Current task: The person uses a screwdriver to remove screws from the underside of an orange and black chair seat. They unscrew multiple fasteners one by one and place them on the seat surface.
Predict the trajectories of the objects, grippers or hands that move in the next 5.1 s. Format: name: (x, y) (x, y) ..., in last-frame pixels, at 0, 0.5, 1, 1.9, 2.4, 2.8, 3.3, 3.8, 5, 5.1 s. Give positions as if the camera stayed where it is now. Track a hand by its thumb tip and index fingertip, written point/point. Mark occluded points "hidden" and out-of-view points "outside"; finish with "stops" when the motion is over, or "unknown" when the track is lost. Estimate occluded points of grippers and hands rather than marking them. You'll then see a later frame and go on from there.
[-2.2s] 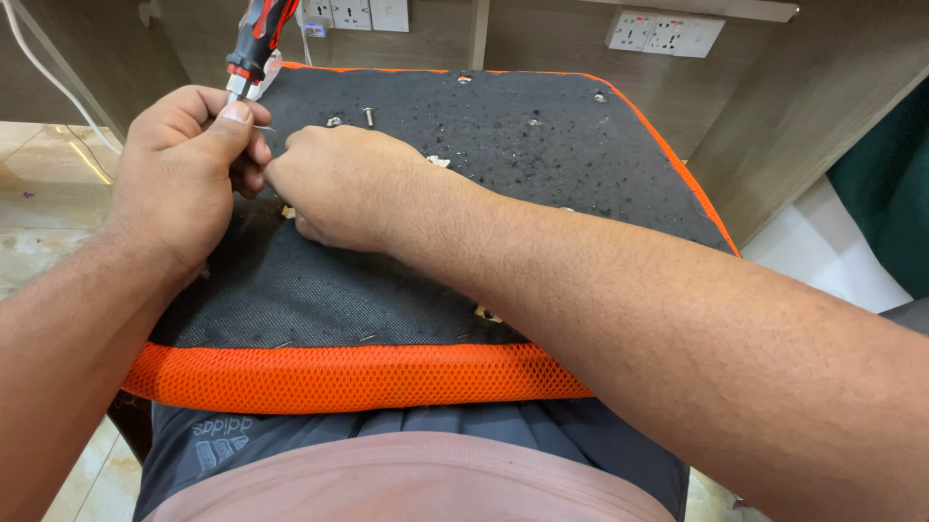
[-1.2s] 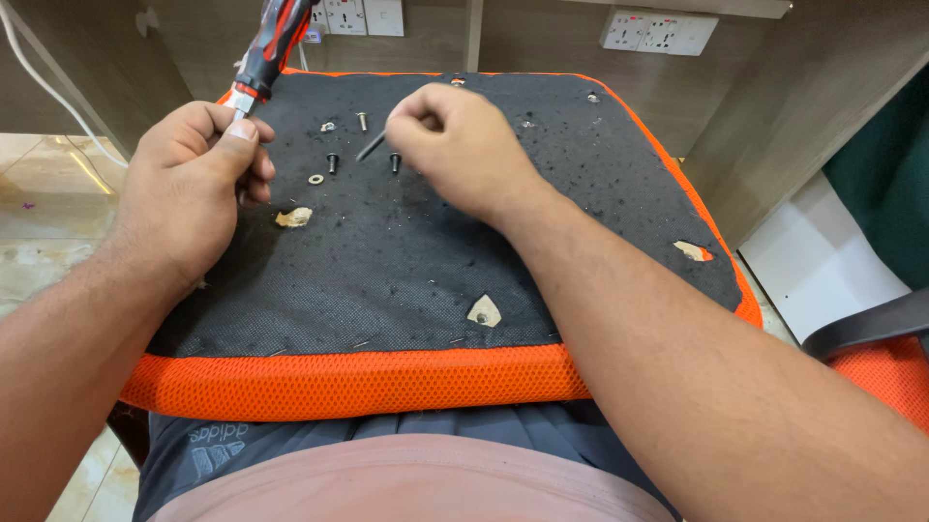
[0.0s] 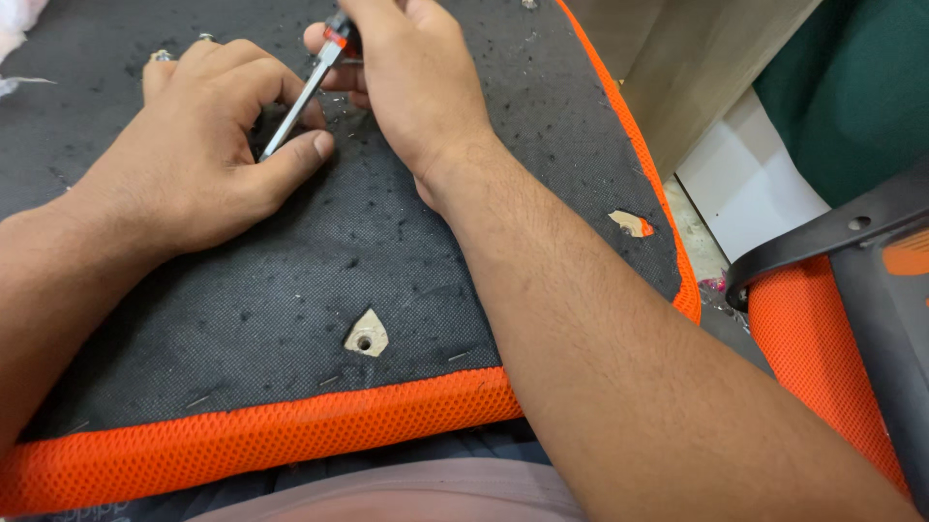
red and black screwdriver: (338, 36) (421, 22) outside outside outside outside outside outside outside outside
orange and black chair seat: (298, 232) (298, 232) (318, 200) (158, 171) stops
left hand: (312, 156)/(299, 134) (343, 133)/(331, 120) (313, 126)/(311, 113) (450, 141)/(421, 125) (459, 186)/(475, 126) (441, 197)/(442, 171) (445, 151)/(416, 150) (434, 137)/(396, 146) (432, 154)/(398, 156) (435, 157)/(401, 159)
right hand: outside/(336, 24) outside/(407, 5) outside/(405, 7) outside outside outside outside outside outside outside

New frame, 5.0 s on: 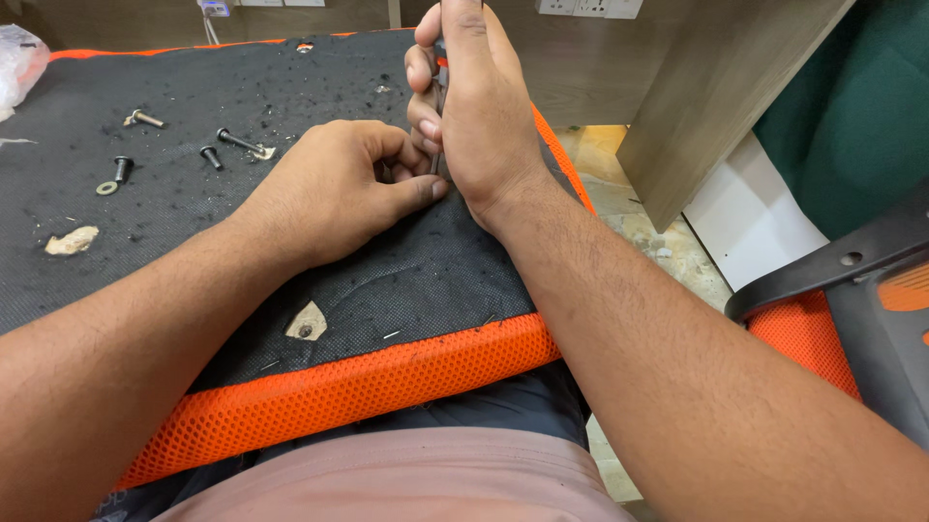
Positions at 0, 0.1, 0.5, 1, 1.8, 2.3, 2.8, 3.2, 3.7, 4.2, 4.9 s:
red and black screwdriver: (441, 55) (442, 53) (458, 53) (476, 62) (506, 64) (476, 67) (478, 68) (482, 66) (489, 62) (481, 65) (466, 75)
left hand: (438, 193)/(409, 194) (441, 195)/(412, 197) (451, 191)/(419, 193) (431, 204)/(417, 196) (376, 188)/(392, 184) (376, 208)/(392, 196) (275, 169)/(252, 146) (257, 163)/(239, 159) (236, 158)/(238, 137) (244, 162)/(247, 153) (234, 163)/(232, 144)
right hand: outside/(428, 41) outside/(427, 37) (480, 4)/(469, 24) outside/(493, 18) outside outside/(494, 11) outside/(491, 5) outside/(495, 5) outside/(501, 9) outside (496, 15)/(476, 14)

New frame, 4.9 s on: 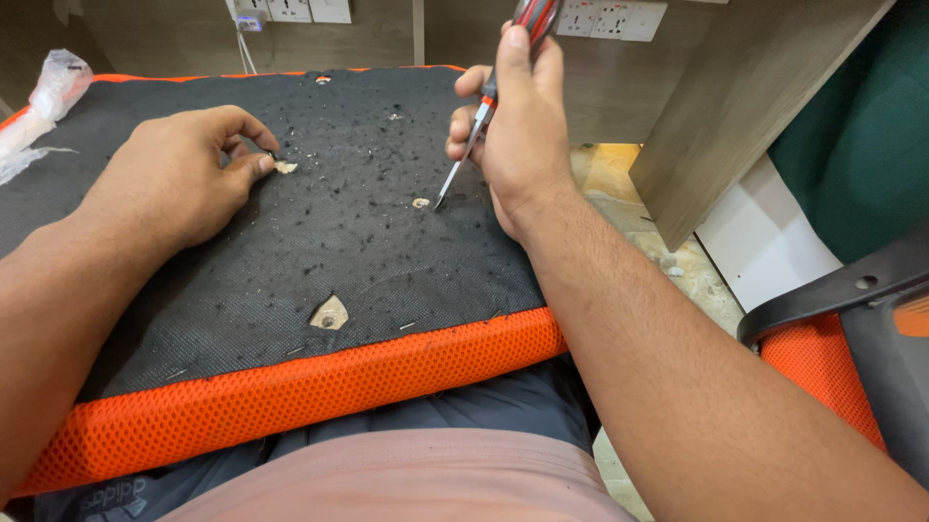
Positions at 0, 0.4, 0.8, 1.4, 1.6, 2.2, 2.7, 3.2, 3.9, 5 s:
red and black screwdriver: (491, 90) (504, 84) (514, 87) (517, 85) (516, 89) (480, 87) (474, 76) (426, 27) (432, 6) (389, 16)
long black screw: (271, 155) (339, 163) (430, 174) (442, 170) (459, 187) (426, 174) (424, 188) (415, 185) (414, 180) (405, 181)
left hand: (265, 171)/(264, 152) (359, 167)/(371, 131) (450, 195)/(437, 172) (461, 188)/(437, 170) (457, 205)/(475, 175) (430, 189)/(426, 168) (432, 174)/(428, 173) (420, 169)/(413, 180) (422, 170)/(417, 176) (412, 161)/(417, 185)
right hand: (522, 34)/(502, 33) (531, 27)/(539, 7) (539, 33)/(538, 18) (546, 34)/(538, 29) (543, 34)/(537, 24) (495, 41)/(502, 21) (477, 14)/(478, 13) outside outside (382, 53)/(362, 33)

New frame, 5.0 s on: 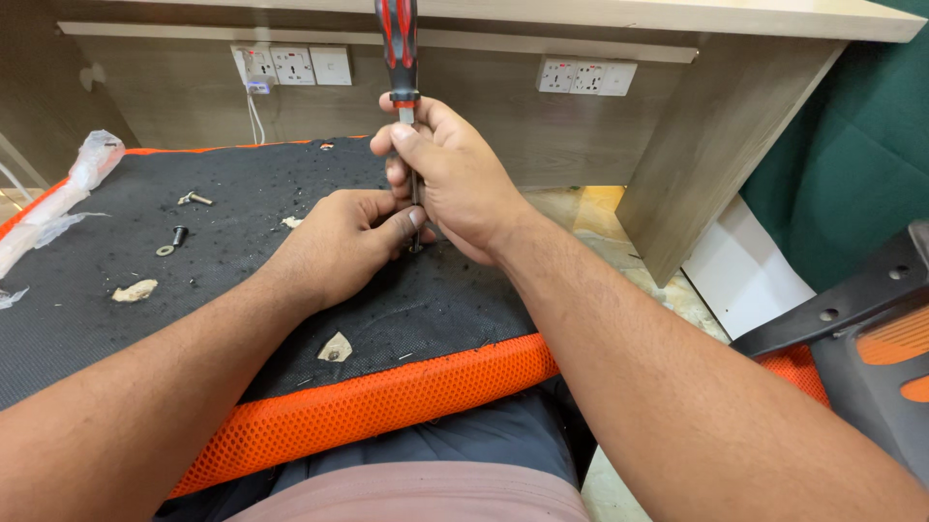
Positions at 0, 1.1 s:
left hand: (422, 215)/(426, 234) (424, 250)/(406, 240)
right hand: (399, 126)/(381, 108) (400, 164)/(401, 155)

